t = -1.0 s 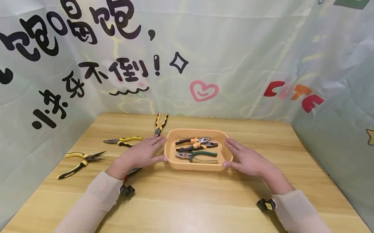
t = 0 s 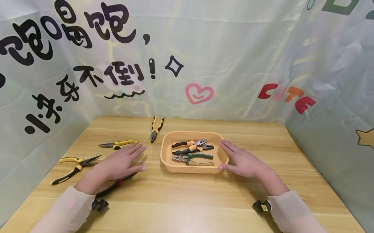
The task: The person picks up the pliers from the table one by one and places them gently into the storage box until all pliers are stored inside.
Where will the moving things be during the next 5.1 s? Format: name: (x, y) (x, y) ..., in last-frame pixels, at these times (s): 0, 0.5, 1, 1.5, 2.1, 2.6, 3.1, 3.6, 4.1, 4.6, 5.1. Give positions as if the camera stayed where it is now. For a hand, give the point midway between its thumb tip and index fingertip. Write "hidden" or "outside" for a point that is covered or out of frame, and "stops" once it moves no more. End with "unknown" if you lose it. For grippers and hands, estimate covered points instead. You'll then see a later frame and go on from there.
red and black pliers: (119, 182) (119, 182) (119, 182) (119, 182) (119, 182) (119, 182) (119, 182) (119, 179) (119, 178) (121, 174) (125, 169)
left hand: (148, 157) (141, 160) (134, 165) (129, 168) (127, 172) (127, 176) (124, 181) (124, 181) (124, 179) (126, 174) (130, 168)

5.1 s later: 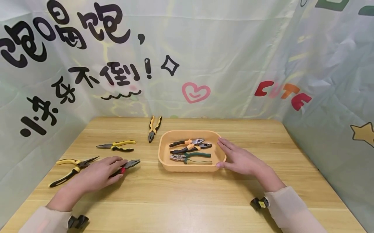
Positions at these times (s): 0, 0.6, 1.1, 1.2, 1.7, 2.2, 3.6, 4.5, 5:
red and black pliers: (122, 170) (127, 163) (131, 158) (132, 157) (143, 150) (151, 145) (174, 138) (183, 135) (187, 135)
left hand: (128, 169) (133, 162) (137, 157) (138, 156) (148, 149) (158, 144) (181, 138) (189, 135) (194, 136)

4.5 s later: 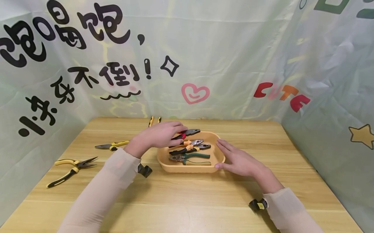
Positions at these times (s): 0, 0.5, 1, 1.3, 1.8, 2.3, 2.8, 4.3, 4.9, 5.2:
red and black pliers: (182, 136) (186, 136) (189, 140) (191, 142) (194, 145) (196, 149) (197, 152) (194, 156) stops
left hand: (188, 136) (193, 136) (195, 141) (197, 144) (201, 148) (202, 152) (201, 155) (198, 160) stops

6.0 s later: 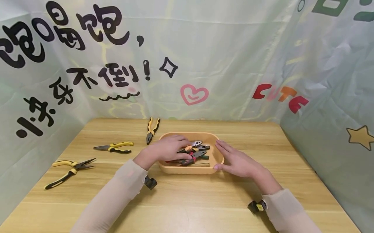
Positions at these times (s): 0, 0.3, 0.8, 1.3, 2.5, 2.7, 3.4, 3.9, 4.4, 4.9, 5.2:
yellow and black combination pliers: (152, 130) (152, 130) (152, 130) (152, 130) (152, 130) (152, 130) (152, 130) (152, 130) (156, 125) stops
left hand: (195, 151) (192, 148) (186, 141) (175, 132) (162, 123) (161, 123) (159, 125) (157, 125) (157, 125) (157, 132) (157, 131)

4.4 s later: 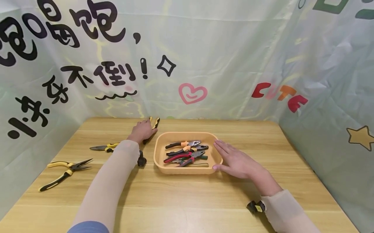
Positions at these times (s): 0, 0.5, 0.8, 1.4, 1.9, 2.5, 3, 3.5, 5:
yellow and black combination pliers: (153, 127) (154, 127) (155, 127) (157, 128) (155, 128) (153, 126) (152, 124) (153, 121) (168, 127)
left hand: (155, 125) (155, 131) (155, 131) (157, 129) (155, 127) (154, 125) (152, 124) (153, 122) (170, 127)

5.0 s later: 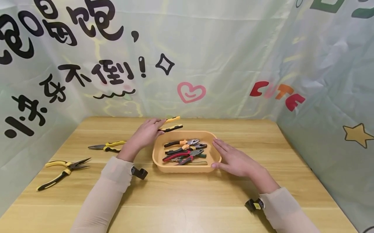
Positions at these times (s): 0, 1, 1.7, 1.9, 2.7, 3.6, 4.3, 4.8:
yellow and black combination pliers: (167, 126) (177, 133) (184, 137) (185, 136) (191, 140) (191, 142) stops
left hand: (169, 126) (178, 133) (185, 137) (186, 137) (192, 140) (193, 143) stops

